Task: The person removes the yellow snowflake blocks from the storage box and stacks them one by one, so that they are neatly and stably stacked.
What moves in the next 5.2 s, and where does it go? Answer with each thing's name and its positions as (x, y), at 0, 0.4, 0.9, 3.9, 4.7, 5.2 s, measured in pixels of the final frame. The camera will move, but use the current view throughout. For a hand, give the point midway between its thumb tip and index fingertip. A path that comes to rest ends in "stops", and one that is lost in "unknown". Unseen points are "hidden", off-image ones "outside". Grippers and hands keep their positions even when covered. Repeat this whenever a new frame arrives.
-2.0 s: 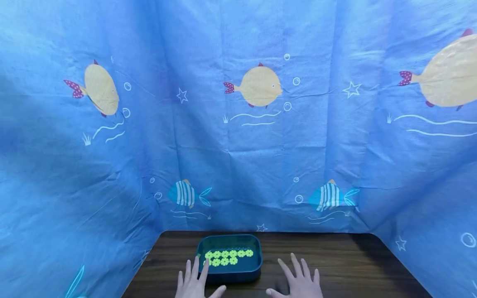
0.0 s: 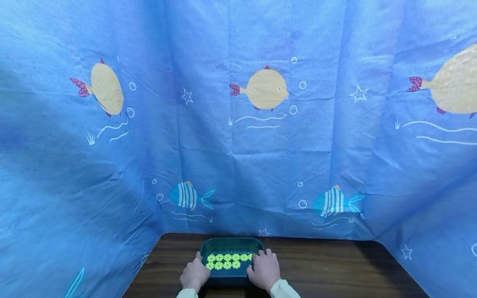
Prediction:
yellow snowflake block: (236, 265) hidden hidden (310, 268) (310, 276) (302, 276)
right hand: (251, 268) (231, 269) (233, 273) (313, 269) (313, 276) (306, 277)

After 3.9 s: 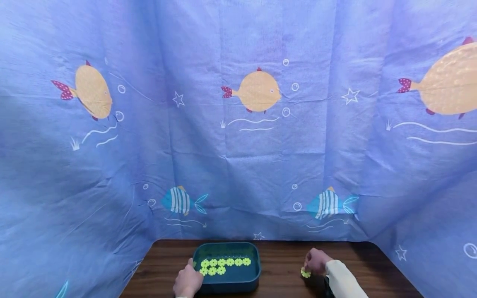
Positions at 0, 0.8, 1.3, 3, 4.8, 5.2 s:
yellow snowflake block: (306, 272) (306, 280) (298, 280) (298, 284) stops
right hand: (309, 272) (309, 280) (302, 282) (294, 282) (223, 278) (229, 280)

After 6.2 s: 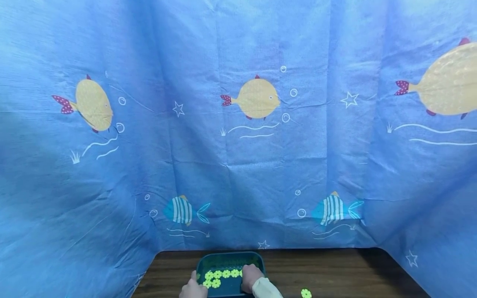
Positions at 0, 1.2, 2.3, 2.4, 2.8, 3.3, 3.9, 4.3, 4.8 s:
yellow snowflake block: hidden (242, 280) (306, 292) stops
right hand: (245, 290) (241, 281) (310, 292) stops

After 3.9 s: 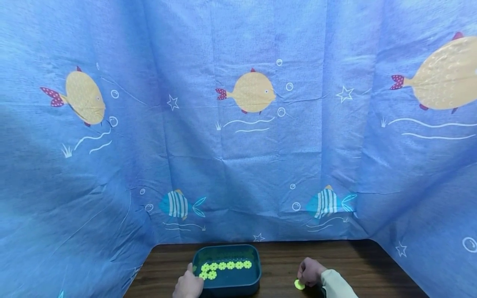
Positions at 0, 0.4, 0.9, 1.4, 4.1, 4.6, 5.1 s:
yellow snowflake block: (239, 265) (239, 265) (239, 265) (239, 265) (235, 274) (236, 270) (238, 266)

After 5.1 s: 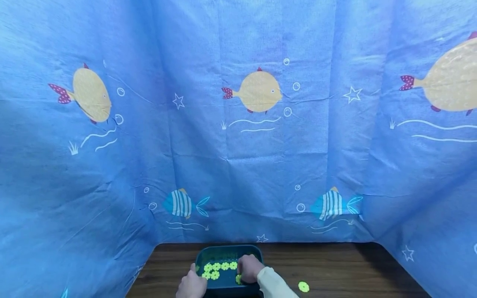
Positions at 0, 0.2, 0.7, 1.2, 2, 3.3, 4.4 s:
yellow snowflake block: (241, 267) (242, 265) (284, 266) (302, 281) (303, 286) stops

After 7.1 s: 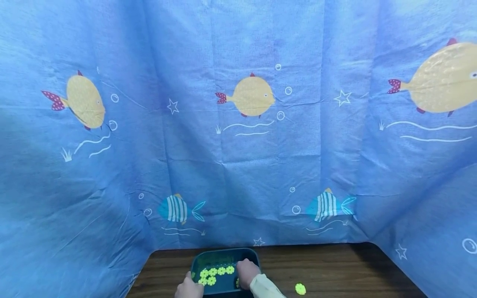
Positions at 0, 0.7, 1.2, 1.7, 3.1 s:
yellow snowflake block: (238, 282) (277, 251) (300, 283) (300, 286) (300, 288)
right hand: (240, 284) (278, 254) (305, 281) (303, 284) (301, 282)

